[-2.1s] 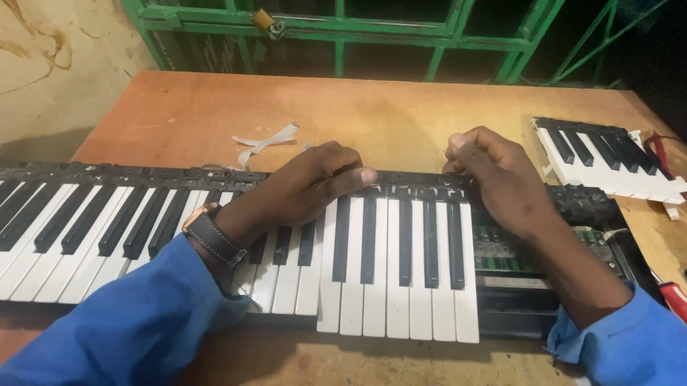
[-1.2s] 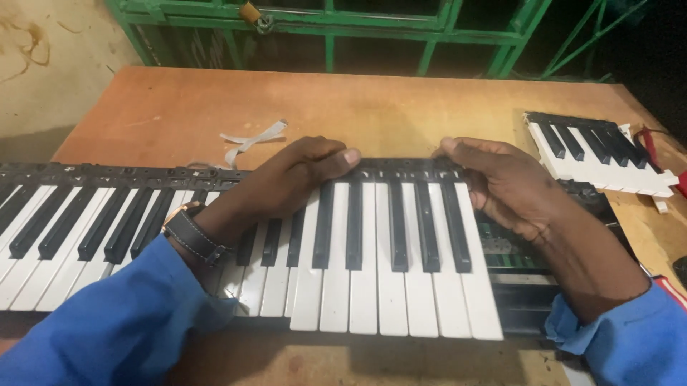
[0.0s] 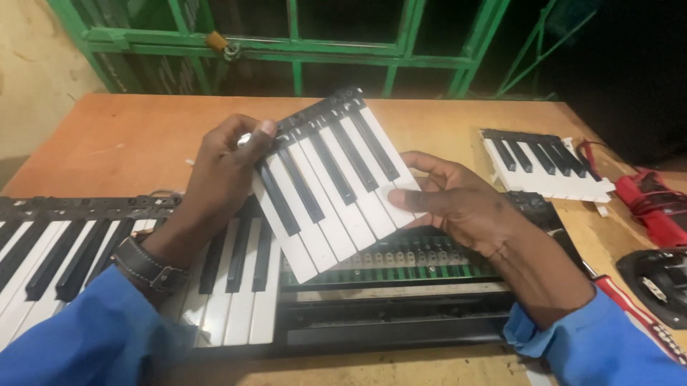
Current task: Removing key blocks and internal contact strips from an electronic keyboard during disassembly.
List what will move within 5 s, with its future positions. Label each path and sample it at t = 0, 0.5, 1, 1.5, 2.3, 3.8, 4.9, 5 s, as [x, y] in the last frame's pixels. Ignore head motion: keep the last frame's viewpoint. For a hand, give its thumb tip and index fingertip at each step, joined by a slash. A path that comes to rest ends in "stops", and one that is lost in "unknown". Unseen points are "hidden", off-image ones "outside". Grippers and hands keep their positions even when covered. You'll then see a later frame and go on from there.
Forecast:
one-octave block of black and white keys: [335, 182] [445, 125] [446, 144] [436, 148] [436, 148] [439, 147] [431, 151] [431, 151]
one-octave block of black and white keys: [540, 164] [540, 164] [540, 164] [540, 164] [540, 164] [525, 144] [473, 146] [473, 146]
left hand: [264, 116]/[268, 134] [296, 144]/[294, 157] [313, 174]/[300, 185] [303, 167]/[289, 179] [316, 175]/[301, 181] [404, 156]/[396, 155] [250, 170]/[257, 177] [232, 186]/[242, 189]
right hand: [399, 194]/[383, 163] [486, 137]/[482, 128] [477, 157]/[479, 144] [421, 186]/[436, 158] [325, 370]/[366, 334] [546, 165]/[537, 167] [396, 191]/[396, 183] [346, 209]/[340, 198]

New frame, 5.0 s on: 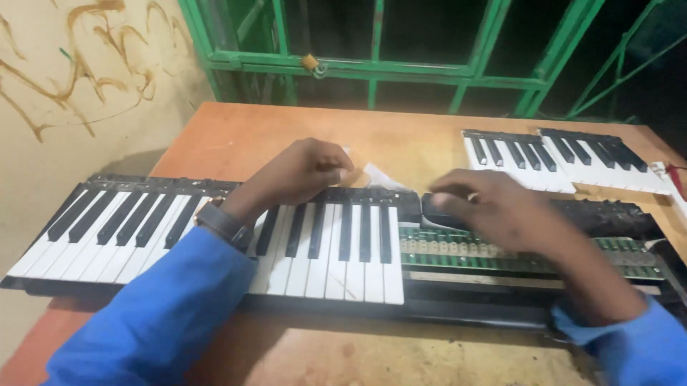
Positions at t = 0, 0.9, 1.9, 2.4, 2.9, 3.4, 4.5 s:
left hand: [342, 174]/[349, 177] [300, 176]/[311, 181] [279, 174]/[296, 180] [269, 176]/[290, 180] [261, 178]/[287, 180] [275, 183]/[303, 182] [299, 191]/[312, 190]
right hand: [440, 198]/[430, 191] [380, 184]/[382, 192] [380, 187]/[382, 193] stops

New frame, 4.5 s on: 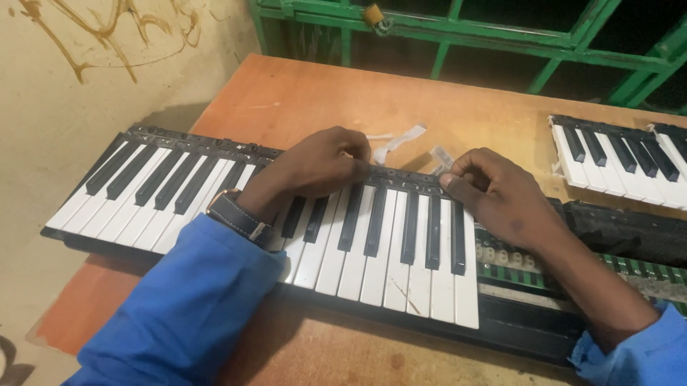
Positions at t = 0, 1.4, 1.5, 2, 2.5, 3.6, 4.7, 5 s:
one-octave block of black and white keys: [408, 244] [404, 245] [405, 246] [404, 245] [403, 248] [496, 133] [518, 150] [503, 149]
left hand: [358, 171]/[371, 171] [373, 164]/[363, 171] [377, 158]/[363, 172] [380, 138]/[363, 160] [384, 144]/[370, 156] [376, 107]/[364, 139] [370, 151]/[364, 151] [368, 152]/[367, 151]
right hand: [451, 180]/[449, 184] [445, 182]/[449, 183] [445, 182]/[450, 183] [446, 174]/[451, 177] [457, 180]/[450, 174] [571, 101]/[559, 104] [517, 111]/[515, 112] [510, 109]/[515, 116]

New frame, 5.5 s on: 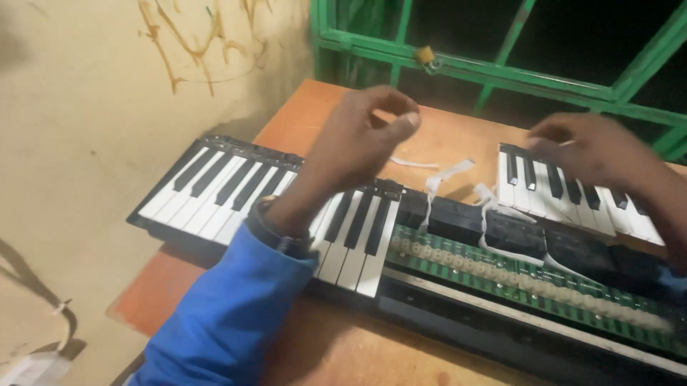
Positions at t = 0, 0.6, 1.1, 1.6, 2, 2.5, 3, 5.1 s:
left hand: [413, 122]/[414, 110] [321, 143]/[323, 144] [316, 138]/[316, 155] [294, 128]/[296, 144] [305, 135]/[306, 153] [316, 132]/[316, 155] [304, 124]/[309, 137] outside
right hand: [536, 148]/[532, 144] [386, 175]/[391, 182] stops

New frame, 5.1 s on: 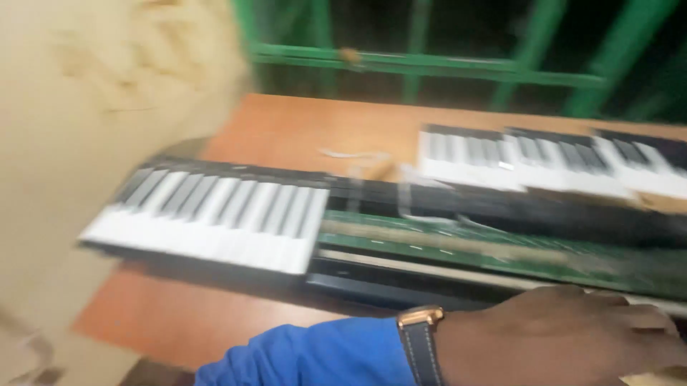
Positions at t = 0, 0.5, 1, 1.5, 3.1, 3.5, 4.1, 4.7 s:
screwdriver with stars-and-stripes handle: hidden [375, 96] [165, 76] [155, 81] [153, 74] [132, 79] [78, 87] outside
left hand: outside/[677, 361] [172, 138]/[185, 132] [185, 154]/[194, 153] [184, 157]/[190, 159] [172, 119]/[180, 118] [175, 125]/[174, 132] [125, 107]/[155, 128] [57, 105]/[97, 109]

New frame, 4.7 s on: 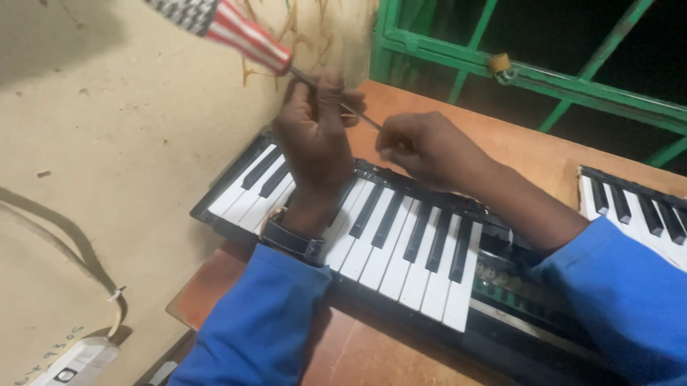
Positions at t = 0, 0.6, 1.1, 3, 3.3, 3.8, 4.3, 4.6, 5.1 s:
screwdriver with stars-and-stripes handle: [263, 51] [398, 123] outside hidden hidden hidden hidden hidden hidden
left hand: [331, 74]/[345, 84] [472, 138]/[476, 152] outside [557, 213]/[549, 188] [427, 182]/[420, 183] [414, 175]/[412, 179] [361, 132]/[361, 136] [353, 155]/[365, 152] [360, 167]/[388, 167]
right hand: [387, 151]/[383, 149] [623, 233]/[636, 239] outside outside [542, 252]/[535, 243] [459, 198]/[466, 214] [462, 201]/[462, 193] [462, 201]/[468, 196] [464, 202]/[478, 214]

